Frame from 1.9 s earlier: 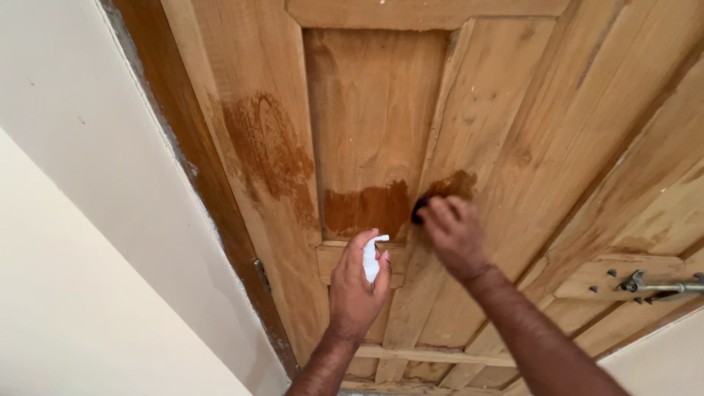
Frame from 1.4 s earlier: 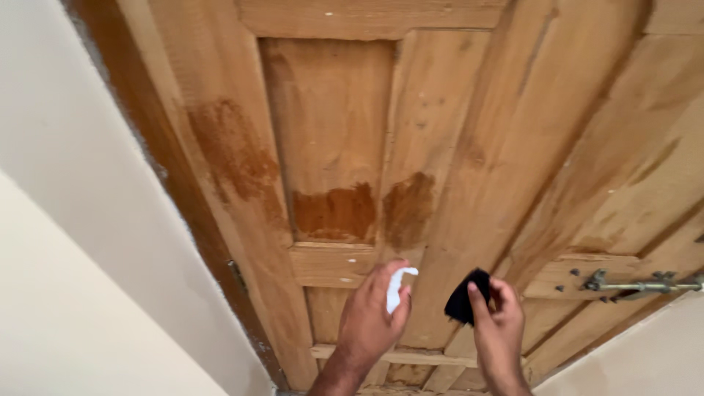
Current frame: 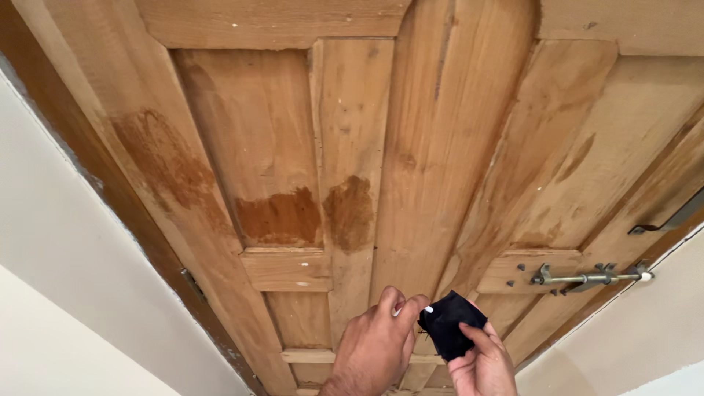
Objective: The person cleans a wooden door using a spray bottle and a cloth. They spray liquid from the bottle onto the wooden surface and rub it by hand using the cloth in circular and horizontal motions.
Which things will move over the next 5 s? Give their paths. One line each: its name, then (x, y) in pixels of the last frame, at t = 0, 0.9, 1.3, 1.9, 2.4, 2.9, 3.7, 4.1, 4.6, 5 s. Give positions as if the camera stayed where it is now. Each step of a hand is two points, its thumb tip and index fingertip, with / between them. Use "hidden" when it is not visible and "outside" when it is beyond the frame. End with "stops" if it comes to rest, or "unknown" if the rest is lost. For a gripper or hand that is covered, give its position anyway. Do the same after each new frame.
small white spray bottle: (405, 314) (366, 226) (343, 187) stops
black cloth: (452, 324) (459, 286) (412, 187) (405, 192) (406, 184) (408, 176) (431, 153) (446, 139) (443, 154) (449, 159)
left hand: (412, 327)/(422, 302) (379, 225)/(359, 192) (353, 180)/(344, 161) (350, 179)/(341, 161) (351, 182)/(343, 165) stops
right hand: (465, 327)/(461, 302) (466, 274)/(473, 271) (406, 210)/(400, 187) (388, 213)/(388, 186) (397, 205)/(391, 178) (402, 199)/(394, 172) (409, 177)/(423, 149) (417, 160)/(442, 133) (403, 175)/(441, 148) (398, 187)/(447, 153)

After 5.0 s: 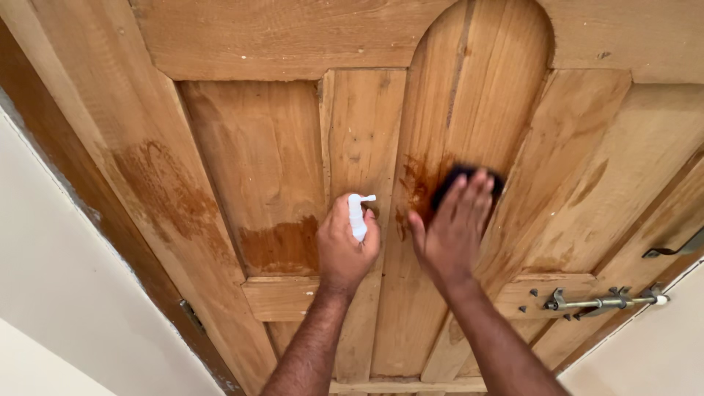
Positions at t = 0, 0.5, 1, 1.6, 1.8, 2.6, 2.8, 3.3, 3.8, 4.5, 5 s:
small white spray bottle: (357, 218) (360, 220) (359, 217) (360, 218) (361, 219) (370, 180) (366, 180) stops
black cloth: (466, 186) (472, 176) (477, 207) (482, 201) (465, 198) (462, 191) (455, 220) (452, 211) (449, 204) (429, 205) (425, 179)
left hand: (368, 213)/(359, 197) (370, 214)/(360, 198) (369, 212)/(363, 197) (371, 211)/(363, 198) (372, 213)/(364, 198) (383, 176)/(371, 157) (379, 175)/(368, 157) stops
right hand: (413, 214)/(464, 180) (429, 181)/(488, 168) (484, 150)/(489, 195) (449, 173)/(487, 193) (432, 210)/(472, 194) (421, 207)/(480, 184) (412, 231)/(466, 205) (432, 222)/(472, 200) (421, 219)/(463, 194) (400, 234)/(409, 201) (403, 206)/(411, 175)

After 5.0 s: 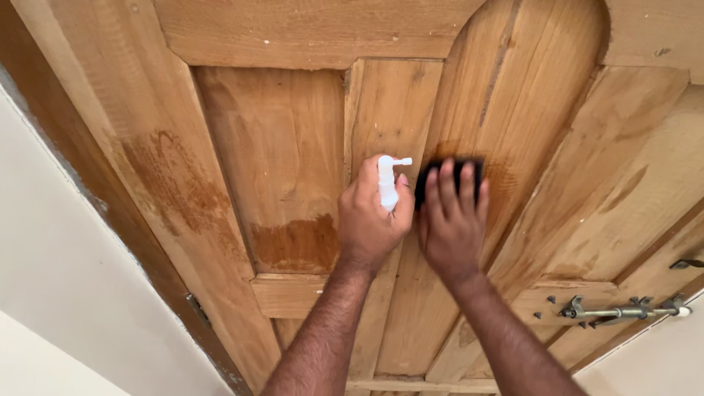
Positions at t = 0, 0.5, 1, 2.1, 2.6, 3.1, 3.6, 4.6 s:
small white spray bottle: (387, 184) (387, 190) (390, 191) (390, 192) (394, 190) (391, 190) (393, 191) (393, 198)
black cloth: (449, 179) (448, 165) (430, 181) (423, 229) (429, 196) (466, 152) (440, 161) (454, 222)
left hand: (401, 176)/(391, 158) (401, 183)/(390, 165) (403, 186)/(391, 166) (403, 186)/(392, 168) (406, 186)/(394, 165) (403, 187)/(392, 165) (404, 186)/(394, 166) (405, 194)/(396, 172)
right hand: (424, 207)/(434, 174) (422, 193)/(429, 163) (447, 193)/(437, 163) (414, 232)/(415, 220) (427, 212)/(427, 193) (470, 165)/(469, 164) (445, 179)/(445, 164) (455, 225)/(457, 213)

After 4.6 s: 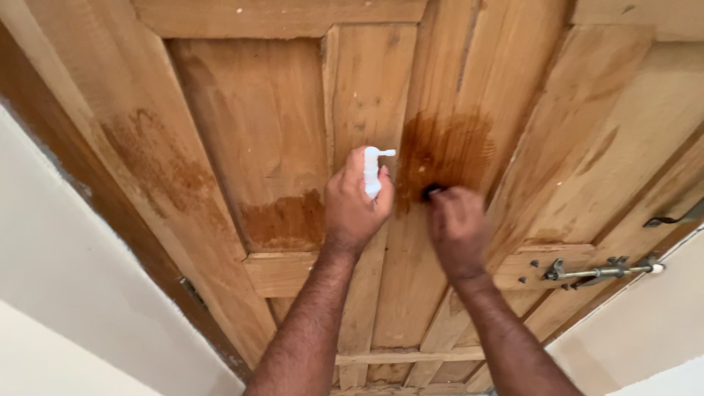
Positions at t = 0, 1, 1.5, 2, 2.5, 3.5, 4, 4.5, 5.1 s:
small white spray bottle: (372, 173) (369, 178) (373, 176) (412, 292) (424, 340) (436, 367) (433, 355) (412, 326) (373, 203)
black cloth: (433, 194) (471, 174) (469, 226) (461, 305) (469, 342) (466, 353) (464, 356) (458, 346) (453, 211)
left hand: (383, 169)/(374, 147) (381, 173)/(371, 153) (384, 174)/(375, 155) (424, 291)/(420, 251) (433, 340)/(430, 304) (440, 366)/(449, 335) (441, 367)/(447, 339) (415, 327)/(415, 297) (383, 196)/(367, 175)
right hand: (434, 197)/(435, 185) (468, 183)/(476, 170) (467, 227)/(473, 218) (475, 308)/(466, 294) (487, 342)/(474, 323) (481, 342)/(465, 335) (483, 346)/(462, 338) (469, 346)/(464, 333) (436, 228)/(457, 190)

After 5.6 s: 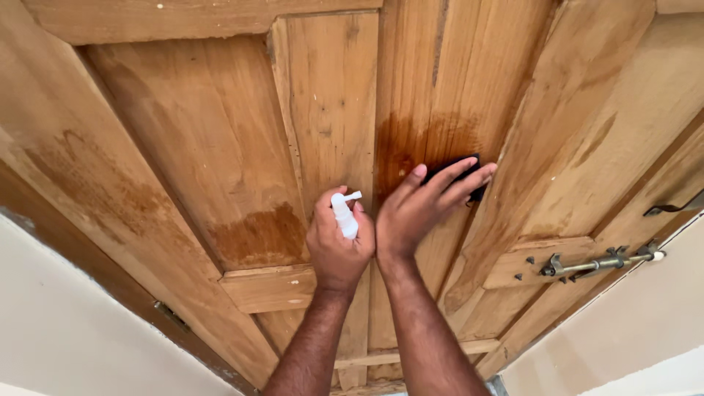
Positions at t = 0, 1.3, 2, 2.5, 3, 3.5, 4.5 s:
black cloth: (462, 177) (448, 217) (405, 237) (387, 232) (408, 227) (420, 204) (394, 237)
right hand: (423, 164)/(475, 154) (444, 214)/(465, 188) (405, 251)/(399, 237) (385, 245)/(381, 232) (404, 236)/(406, 226) (418, 220)/(418, 207) (396, 247)/(391, 235)

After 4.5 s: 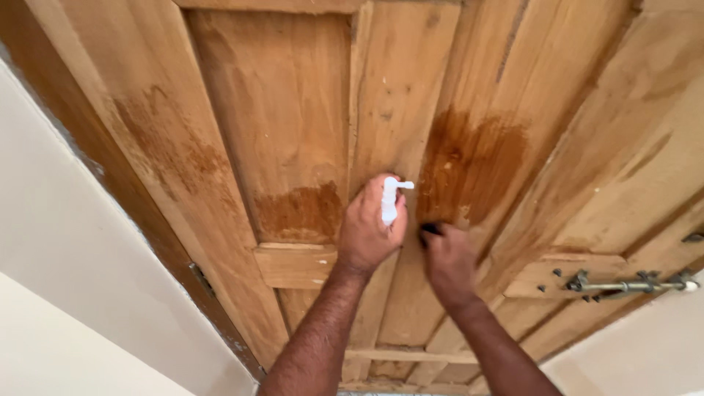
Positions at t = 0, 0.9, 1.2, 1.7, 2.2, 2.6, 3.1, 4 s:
small white spray bottle: (389, 201) (391, 202) (390, 206) (391, 203) (468, 305) (507, 351) (505, 351) (424, 180)
black cloth: (430, 231) (479, 207) (474, 224) (464, 277) (494, 336) (521, 346) (520, 341) (546, 176)
left hand: (402, 200)/(395, 178) (402, 199)/(391, 177) (402, 198)/(393, 177) (405, 203)/(396, 179) (478, 305)/(483, 269) (510, 360)/(520, 325) (507, 359)/(520, 329) (434, 176)/(431, 142)
right hand: (430, 241)/(427, 228) (470, 221)/(477, 210) (470, 236)/(471, 224) (467, 269)/(472, 264) (508, 325)/(501, 309) (539, 334)/(526, 319) (548, 338)/(531, 320) (534, 181)/(548, 168)

